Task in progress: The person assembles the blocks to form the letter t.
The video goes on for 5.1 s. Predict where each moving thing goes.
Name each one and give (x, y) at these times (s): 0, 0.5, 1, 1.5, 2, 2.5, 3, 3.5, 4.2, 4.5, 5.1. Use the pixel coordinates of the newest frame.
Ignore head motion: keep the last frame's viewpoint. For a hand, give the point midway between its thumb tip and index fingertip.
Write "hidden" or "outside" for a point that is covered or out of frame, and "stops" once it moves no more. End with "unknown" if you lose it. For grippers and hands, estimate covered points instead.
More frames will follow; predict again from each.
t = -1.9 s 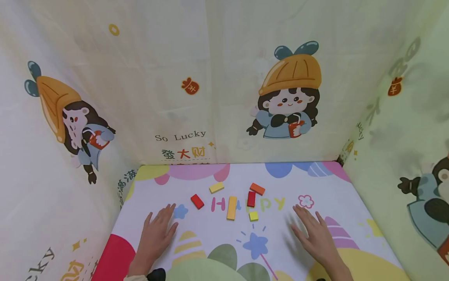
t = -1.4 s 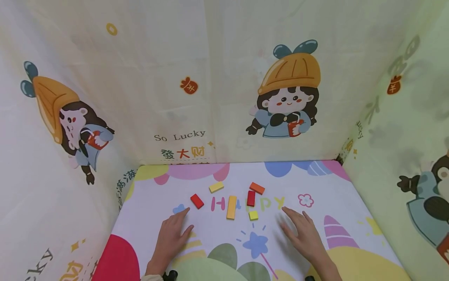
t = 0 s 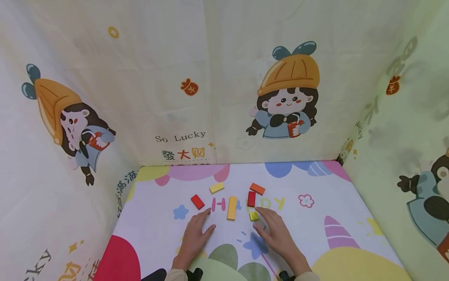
left hand: (212, 220) (217, 217) (221, 214) (219, 208) (219, 199) (220, 193) (220, 190) (219, 189) (219, 189) (219, 191) (222, 196)
right hand: (255, 221) (244, 218) (236, 216) (230, 216) (230, 216) (229, 216) (229, 217) (229, 216) (227, 214) (227, 215) (227, 219)

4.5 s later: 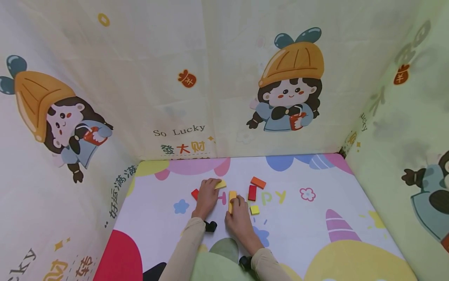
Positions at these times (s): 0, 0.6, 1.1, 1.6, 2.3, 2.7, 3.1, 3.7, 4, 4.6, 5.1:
dark red block: (252, 193) (252, 193) (252, 193) (252, 193) (252, 193) (250, 196) (250, 195) (246, 196) (246, 195) (239, 193) (236, 191)
left hand: (219, 186) (223, 191) (225, 194) stops
right hand: (228, 210) (228, 214) (227, 216) (227, 215) (243, 203) (249, 200) (250, 200) (246, 197) (246, 196) (240, 194) (236, 193)

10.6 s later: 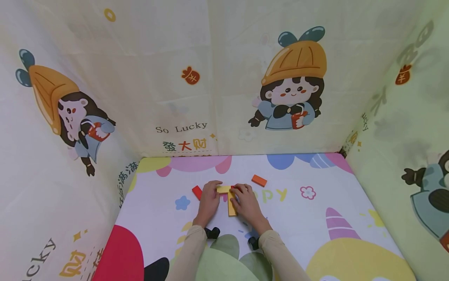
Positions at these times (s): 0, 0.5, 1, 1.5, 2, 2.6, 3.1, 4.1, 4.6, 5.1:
bright red block: (197, 192) (197, 192) (197, 192) (199, 193) (199, 193) (199, 192) (200, 192) (203, 188) (207, 186) (209, 184)
left hand: (219, 189) (207, 190) (197, 192) (198, 194) (198, 195) (198, 194) (199, 193) (202, 191) (206, 188) (208, 186)

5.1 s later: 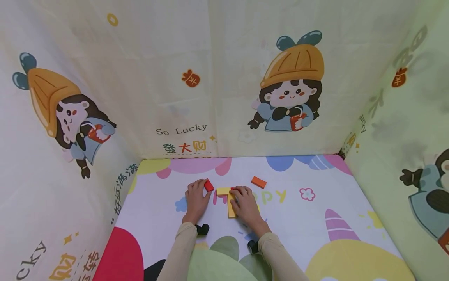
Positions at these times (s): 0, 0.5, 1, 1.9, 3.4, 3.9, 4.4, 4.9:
bright red block: (208, 186) (211, 184) (212, 183) (215, 181) (224, 181) (227, 181) stops
left hand: (208, 187) (210, 185) (211, 185) (214, 183) (222, 181) (225, 182) stops

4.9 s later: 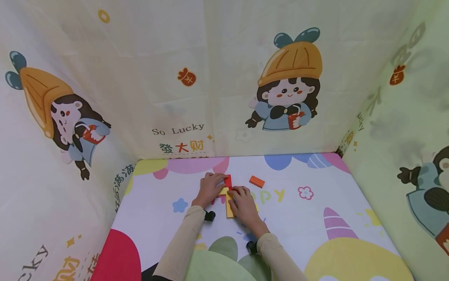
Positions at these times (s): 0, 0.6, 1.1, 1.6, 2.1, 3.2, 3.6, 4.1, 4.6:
small yellow square block: hidden hidden hidden hidden hidden (253, 208) (252, 209) (248, 212) (244, 213)
right hand: (227, 199) (228, 198) (229, 197) (234, 196) (247, 197) (251, 212) (250, 212) (246, 214) (242, 217)

